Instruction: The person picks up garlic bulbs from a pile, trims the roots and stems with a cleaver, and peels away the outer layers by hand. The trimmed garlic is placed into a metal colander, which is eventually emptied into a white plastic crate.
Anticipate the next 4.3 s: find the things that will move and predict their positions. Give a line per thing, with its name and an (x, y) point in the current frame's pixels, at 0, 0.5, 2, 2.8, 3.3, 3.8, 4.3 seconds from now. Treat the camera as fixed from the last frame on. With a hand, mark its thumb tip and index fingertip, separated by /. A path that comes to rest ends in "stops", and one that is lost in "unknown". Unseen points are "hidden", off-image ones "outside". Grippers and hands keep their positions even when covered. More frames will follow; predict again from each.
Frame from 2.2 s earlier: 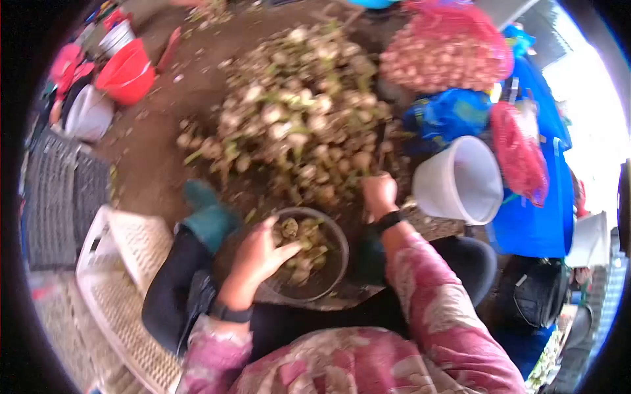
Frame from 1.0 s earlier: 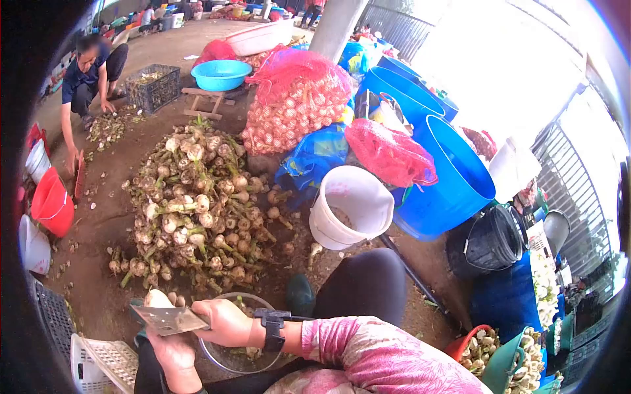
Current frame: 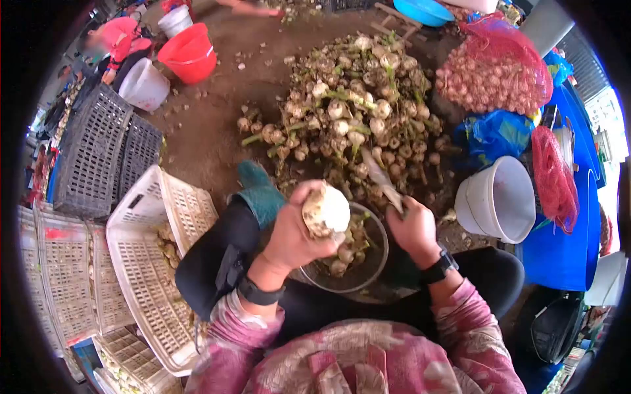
metal cleaver: (380, 177) (370, 179) (337, 164) (390, 171) (338, 239) (396, 175) (411, 156)
garlic bulb with stalk: (325, 211) (288, 185) hidden hidden hidden hidden hidden
garlic bulb with stalk: hidden hidden (375, 153) (326, 206) (334, 209) (314, 197) hidden
left hand: (344, 239)/(330, 189) (303, 199)/(275, 160) (344, 212)/(337, 200) (340, 232)/(342, 219) (349, 241)/(339, 204) (334, 217)/(309, 174) (341, 225)/(320, 199)
right hand: (390, 209)/(399, 202) (363, 204)/(371, 201) (354, 179)/(360, 170) (402, 210)/(414, 209) (363, 233)/(369, 220) (377, 213)/(382, 210) (396, 184)/(402, 184)

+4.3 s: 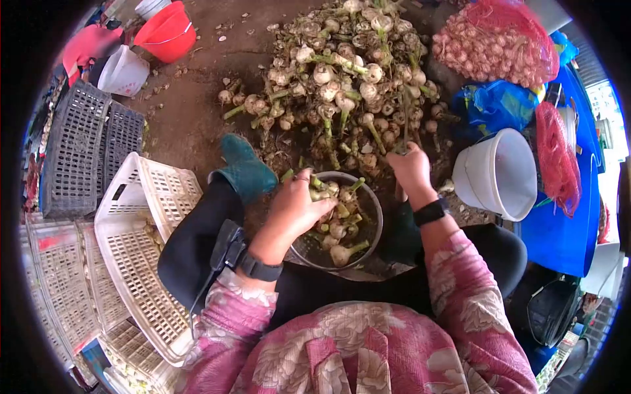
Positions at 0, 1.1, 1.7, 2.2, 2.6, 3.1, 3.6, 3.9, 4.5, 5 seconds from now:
metal cleaver: (406, 123) (357, 119) (286, 252) (348, 147) (341, 141) (403, 119) (396, 117) (362, 154) (407, 145) (381, 140)
garlic bulb with stalk: hidden (344, 177) (309, 193) (312, 183) (277, 184) (351, 202) hidden hidden hidden hidden
garlic bulb with stalk: (369, 119) (369, 119) (369, 119) (369, 119) (369, 119) (369, 119) (376, 109) (308, 120) (282, 201) (276, 208)
left hand: (328, 201)/(304, 172) (348, 204)/(337, 142) (322, 206)/(305, 164) (333, 222)/(303, 149) (299, 197)/(267, 147) (324, 188)/(313, 168) (328, 182)/(324, 169) (298, 143)/(312, 135) (315, 210)/(302, 169) (322, 221)/(316, 201)
right hand: (390, 154)/(397, 153) (346, 148)/(334, 149) (340, 242)/(352, 225) (367, 182)/(377, 177) (356, 190)/(358, 183) (399, 151)/(404, 149) (377, 145)/(383, 145) (344, 186)/(352, 178) (393, 194)/(408, 194) (389, 181)/(403, 176)

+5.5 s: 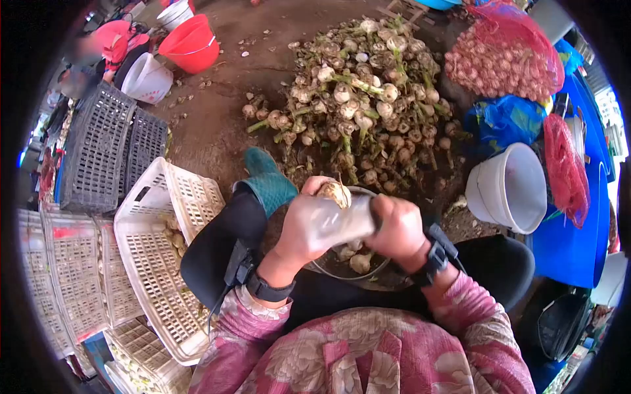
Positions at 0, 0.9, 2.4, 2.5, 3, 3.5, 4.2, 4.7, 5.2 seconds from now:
metal cleaver: (337, 223) (390, 156) (384, 139) (386, 124) (318, 195) (407, 144) (327, 235) (353, 177) (381, 175)
garlic bulb with stalk: (333, 196) (319, 212) hidden hidden hidden hidden hidden hidden hidden
garlic bulb with stalk: hidden hidden (379, 140) (377, 126) (311, 167) (318, 197) (338, 194) (332, 208) (327, 207)
left hand: (350, 224)/(337, 187) (339, 223)/(308, 173) (347, 191)/(344, 180) (342, 187)/(340, 175) (296, 181)/(310, 156) (332, 214)/(325, 182) (346, 213)/(340, 182) (346, 235)/(343, 207) (345, 227)/(328, 184)
right hand: (364, 222)/(373, 209) (389, 194)/(397, 193) (392, 167)/(397, 166) (392, 158)/(397, 155) (352, 229)/(362, 215) (416, 193)/(428, 194) (363, 238)/(373, 221) (374, 212)/(386, 200) (391, 211)/(400, 206)

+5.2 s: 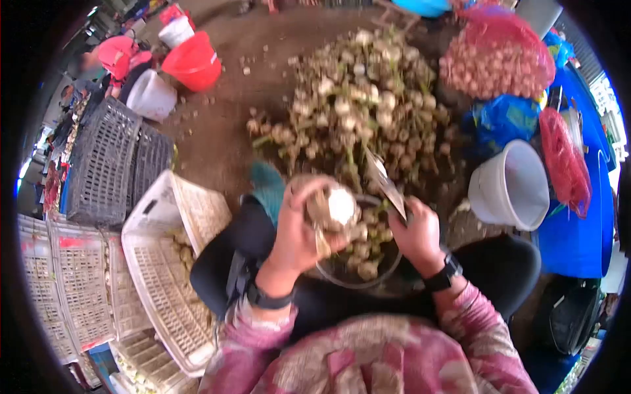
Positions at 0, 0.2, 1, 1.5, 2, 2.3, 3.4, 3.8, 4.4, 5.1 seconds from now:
metal cleaver: (384, 180) (399, 162) (430, 157) (398, 174) (400, 125) (377, 153) (375, 167) (387, 183) (430, 161) (436, 118)
garlic bulb with stalk: (332, 209) (318, 195) hidden hidden hidden hidden hidden hidden hidden hidden
garlic bulb with stalk: hidden hidden hidden hidden (354, 186) (337, 212) (340, 202) (284, 185) (358, 229) (358, 229)
left hand: (350, 228)/(332, 187) (342, 221)/(309, 173) (352, 204)/(340, 187) (353, 207)/(351, 197) (372, 206)/(346, 163) (360, 233)/(344, 187) (356, 226)/(333, 170) (305, 194)/(282, 155) (356, 207)/(344, 196) (352, 181)/(345, 168)
right hand: (395, 214)/(403, 209) (388, 198)/(396, 195) (422, 183)/(427, 181) (393, 194)/(393, 192) (377, 154)/(371, 157) (358, 188)/(351, 195) (386, 195)/(395, 192) (383, 212)/(387, 214) (420, 178)/(427, 176) (407, 145)/(412, 138)

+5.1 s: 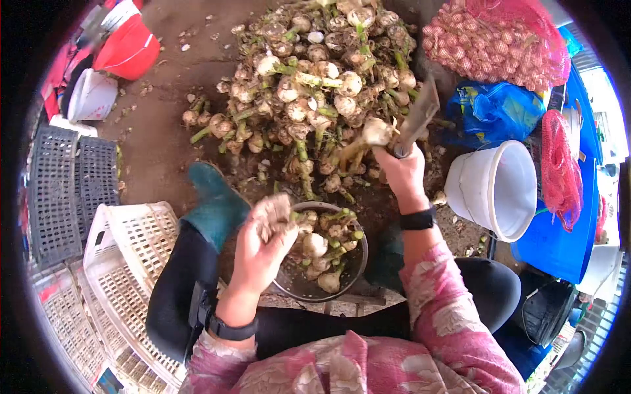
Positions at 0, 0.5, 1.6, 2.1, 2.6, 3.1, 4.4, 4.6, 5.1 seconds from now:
metal cleaver: (419, 115) (319, 218) (312, 232) (275, 257) (385, 131) (288, 80) (256, 310) (254, 329) (350, 188)
garlic bulb with stalk: (376, 132) (255, 291) (228, 282) (223, 330) (308, 257) (303, 257) hidden hidden hidden
garlic bulb with stalk: hidden hidden hidden hidden hidden hidden (222, 315) (244, 307) (232, 311)
left hand: (292, 229)/(284, 204) (272, 311)/(255, 263) (247, 300)/(210, 243) (240, 340)/(204, 307) (318, 269)/(300, 236) (315, 254)/(304, 229) (240, 340)/(227, 302) (208, 302)/(229, 292) (267, 334)/(214, 284)
right hand: (374, 152)/(381, 139) (341, 265)/(355, 253) (331, 275)/(340, 264) (311, 305)/(320, 287) (366, 171)/(378, 168) (321, 90)/(328, 79) (301, 313)/(313, 309) (298, 317)/(305, 304) (339, 250)/(350, 237)

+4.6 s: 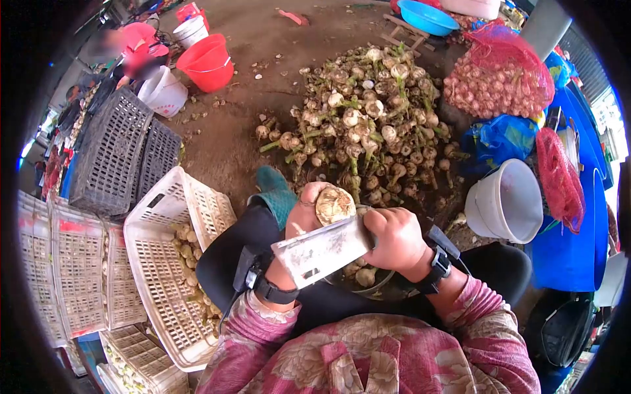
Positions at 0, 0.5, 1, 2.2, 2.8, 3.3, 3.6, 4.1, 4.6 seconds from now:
metal cleaver: (323, 249) (399, 156) (399, 172) (383, 125) (402, 163) (330, 236) (351, 226) (386, 159) (383, 189)
garlic bulb with stalk: (334, 205) (335, 190) (340, 207) hidden hidden hidden hidden hidden hidden
garlic bulb with stalk: hidden hidden hidden hidden (313, 182) (341, 198) (354, 200) (311, 189) (307, 182)
left hand: (310, 196)/(325, 195) (351, 217)/(332, 167) (352, 218)/(342, 197) (350, 175)/(337, 171) (327, 197)/(323, 173) (343, 202)/(340, 184) (360, 217)/(350, 192) (329, 201)/(313, 168) (306, 175)/(314, 166)
right hand: (361, 238)/(370, 222) (392, 194)/(398, 191) (389, 200)/(393, 199) (368, 159)/(370, 154) (390, 188)/(396, 177) (368, 237)/(376, 222) (384, 222)/(390, 212) (384, 195)/(390, 193) (381, 210)/(389, 206)

